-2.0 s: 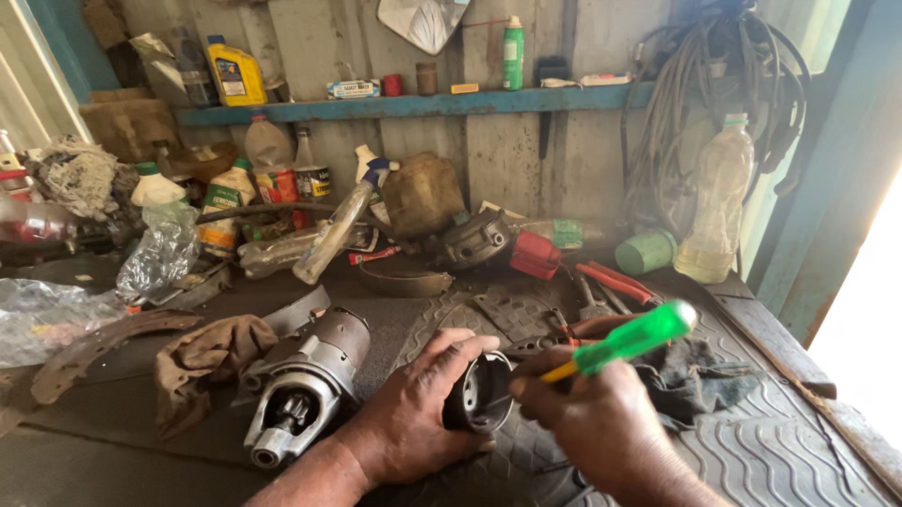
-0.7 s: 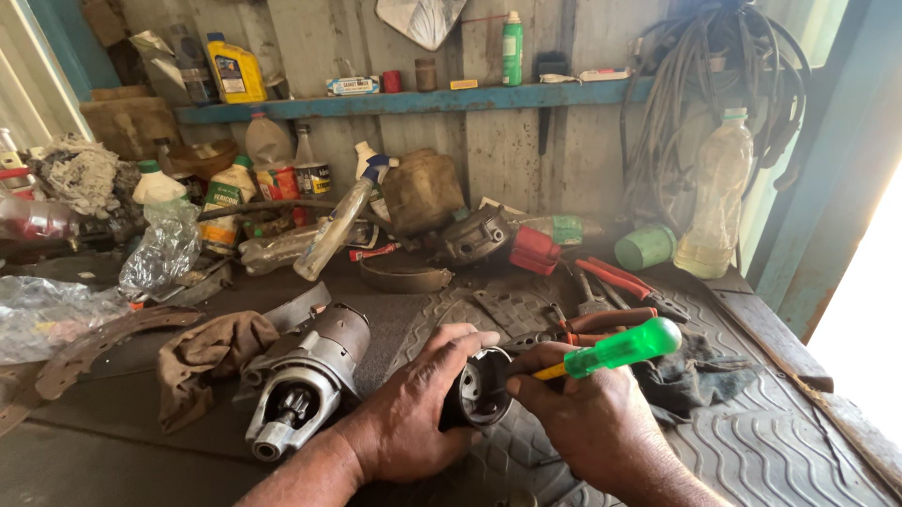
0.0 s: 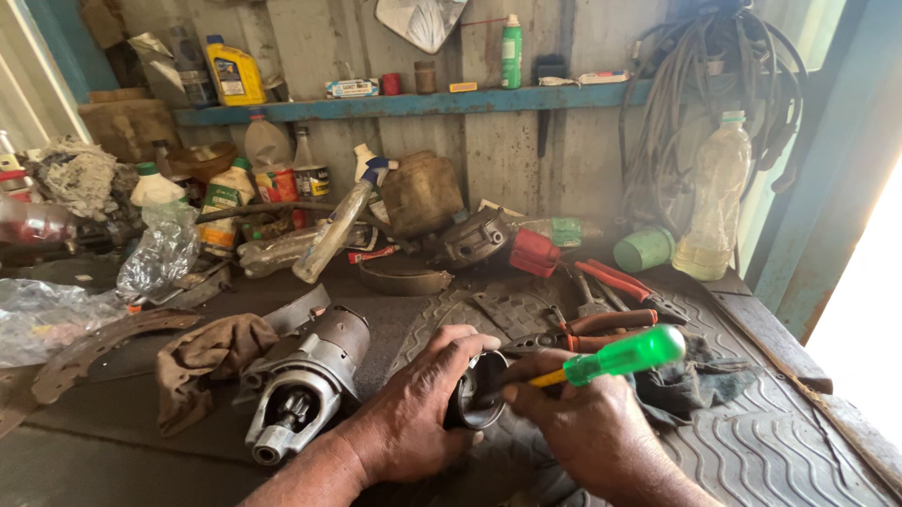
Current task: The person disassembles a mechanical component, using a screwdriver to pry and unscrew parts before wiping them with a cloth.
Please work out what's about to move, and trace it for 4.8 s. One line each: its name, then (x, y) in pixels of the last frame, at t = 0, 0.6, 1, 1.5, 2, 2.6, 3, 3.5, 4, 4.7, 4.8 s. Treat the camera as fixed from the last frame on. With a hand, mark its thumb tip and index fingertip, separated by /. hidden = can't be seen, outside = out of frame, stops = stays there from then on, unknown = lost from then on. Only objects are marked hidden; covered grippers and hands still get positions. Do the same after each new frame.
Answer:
green-handled screwdriver: (581, 370) (568, 374) (567, 373) (601, 349) (575, 403) (553, 411) (567, 386) (569, 396) (594, 382) (604, 370) (592, 386)
right hand: (504, 395)/(509, 379) (497, 398)/(499, 387) (500, 398)/(497, 384) (517, 369)/(516, 362) (507, 417)/(507, 400) (492, 425)/(492, 409) (508, 424)/(501, 411) (508, 424)/(509, 409) (522, 419)/(521, 401) (528, 406)/(525, 390) (520, 414)/(522, 401)

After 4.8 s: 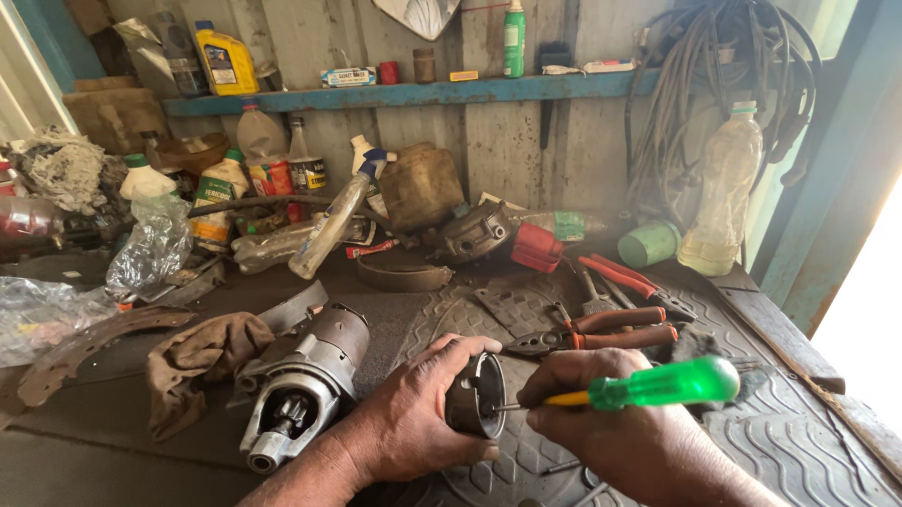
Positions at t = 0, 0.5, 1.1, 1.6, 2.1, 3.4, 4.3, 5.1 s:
green-handled screwdriver: (607, 394) (576, 404) (613, 375) (596, 387) (590, 377) (593, 381) (586, 399) (582, 369)
left hand: (490, 460)/(496, 348) (489, 457)/(495, 351) (477, 445)/(497, 340) (487, 450)/(489, 354) stops
right hand: (530, 424)/(532, 409) (502, 431)/(509, 415) (529, 399)/(531, 378) (511, 414)/(520, 400) (513, 397)/(525, 388) (509, 394)/(517, 376) (511, 415)/(502, 394) (501, 386)/(511, 374)

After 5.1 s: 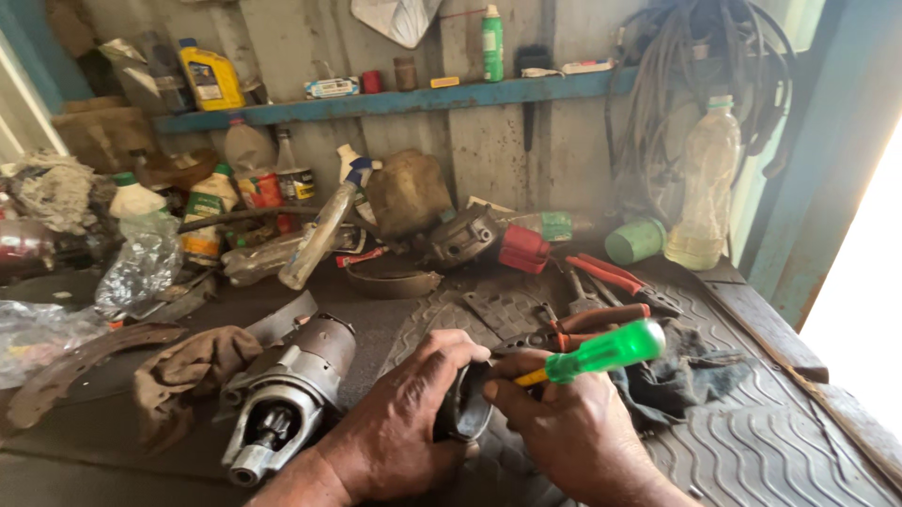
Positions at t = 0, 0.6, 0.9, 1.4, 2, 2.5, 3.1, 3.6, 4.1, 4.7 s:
green-handled screwdriver: (564, 368) (639, 332) (642, 334) (649, 331) (602, 379) (558, 438) (550, 401) (531, 411) (529, 414) (533, 447)
round metal end cap: (468, 401) (479, 416) (473, 396) (458, 372) (433, 368) (438, 394) (439, 400) (439, 406) (439, 400) (449, 404)
left hand: (471, 453)/(481, 354) (438, 434)/(520, 382) (492, 448)/(486, 345) (473, 407)/(467, 324) (406, 329)/(444, 333) (422, 353)/(445, 353) (417, 352)/(445, 364) (422, 357)/(451, 367) (416, 354)/(445, 360) (441, 357)/(455, 358)
right hand: (484, 387)/(495, 376) (541, 332)/(549, 320) (546, 333)/(552, 327) (556, 328)/(557, 320) (500, 384)/(507, 374) (477, 435)/(484, 414) (470, 424)/(476, 405) (448, 438)/(456, 416) (460, 429)/(469, 411) (481, 434)/(476, 408)

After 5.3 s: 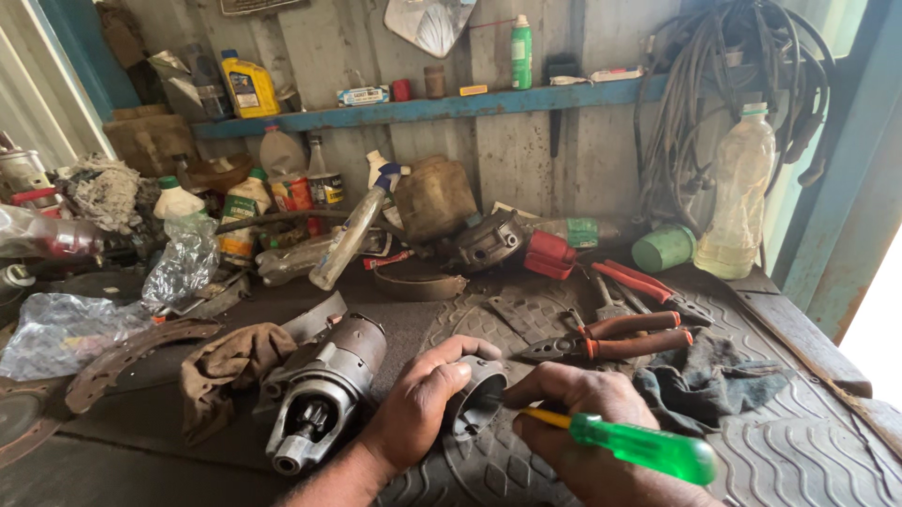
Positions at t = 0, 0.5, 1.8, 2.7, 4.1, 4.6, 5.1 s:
green-handled screwdriver: (588, 430) (578, 410) (564, 408) (560, 419) (587, 422) (589, 432) (588, 423)
left hand: (461, 368)/(492, 363) (454, 373)/(489, 371) (456, 375)/(491, 371) (454, 377)/(488, 372) (478, 361)/(499, 360) (468, 352)/(496, 332) (456, 381)/(498, 353)
right hand: (512, 428)/(510, 400) (500, 421)/(504, 404) (487, 432)/(498, 425) (489, 430)/(493, 405) (503, 406)/(507, 382) (509, 407)/(507, 382) (514, 419)/(515, 389)

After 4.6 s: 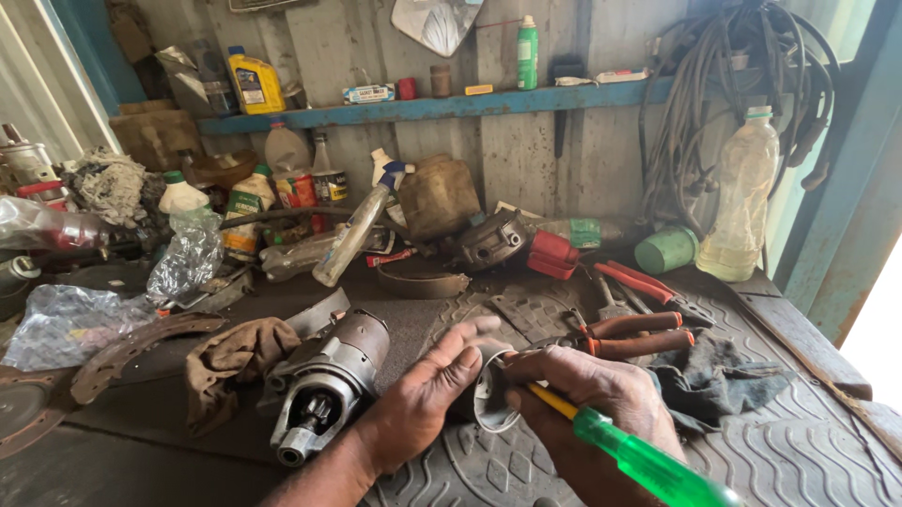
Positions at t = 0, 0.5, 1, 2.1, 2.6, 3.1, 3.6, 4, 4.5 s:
green-handled screwdriver: (593, 427) (591, 418) (575, 408) (563, 394) (562, 414) (564, 397) (619, 379) (606, 410) (618, 394)
left hand: (473, 346)/(500, 327) (461, 375)/(502, 347) (463, 371)/(501, 352) (456, 376)/(499, 364) (456, 375)/(498, 366) (459, 375)/(501, 363) (457, 377)/(497, 341) (468, 375)/(503, 346) (462, 366)/(493, 338)
right hand: (514, 401)/(512, 376) (518, 413)/(519, 383) (500, 421)/(503, 398) (491, 415)/(496, 395) (492, 435)/(502, 421) (490, 425)/(494, 408) (533, 394)/(541, 388) (527, 423)/(533, 404) (530, 393)/(537, 377)

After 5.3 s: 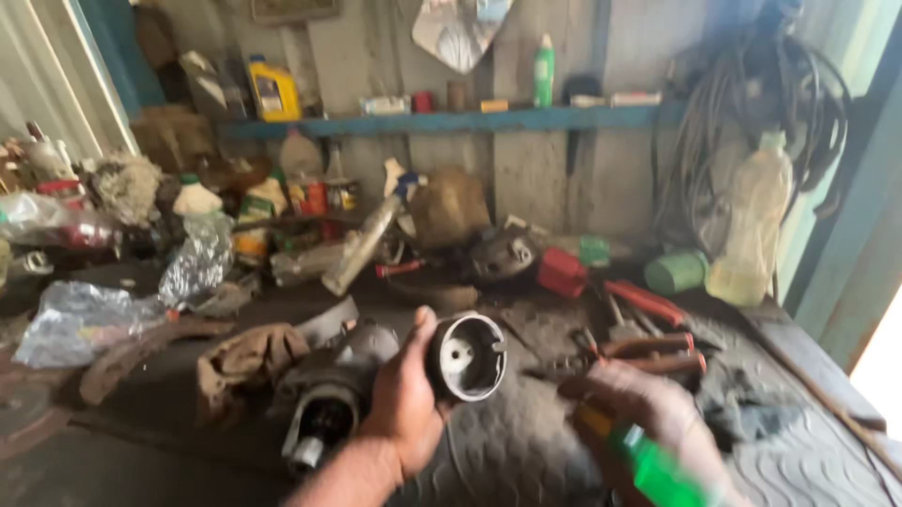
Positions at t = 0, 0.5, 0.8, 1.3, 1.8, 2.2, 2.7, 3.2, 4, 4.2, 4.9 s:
green-handled screwdriver: (634, 446) (488, 474) stops
round metal end cap: (468, 358) (478, 368) (480, 367) (491, 391) (485, 382) (486, 382) (499, 388) (490, 386) (482, 387) (485, 395) (497, 411)
dark blue-grey cloth: (744, 411) (691, 428) (674, 433) (490, 391) (547, 404) (481, 380) (512, 379) (487, 376) (521, 416) (490, 403) (587, 397)
left hand: (419, 318)/(457, 322) (439, 327)/(482, 336) (436, 325)/(483, 343) (459, 340)/(497, 375) (453, 334)/(495, 337) (461, 337)/(502, 369) (472, 351)/(508, 345) (461, 342)/(500, 369) (450, 336)/(487, 360) (448, 336)/(488, 358) (480, 345)/(511, 399)
right hand: (588, 414)/(564, 390) (630, 372)/(611, 352) (666, 389)/(665, 381) (487, 479)/(489, 422) (477, 487)/(482, 400) (485, 490)/(489, 408) (484, 481)/(493, 396) (465, 490)/(486, 401) (553, 382)/(556, 372) (512, 440)/(521, 402) (593, 367)/(598, 358)

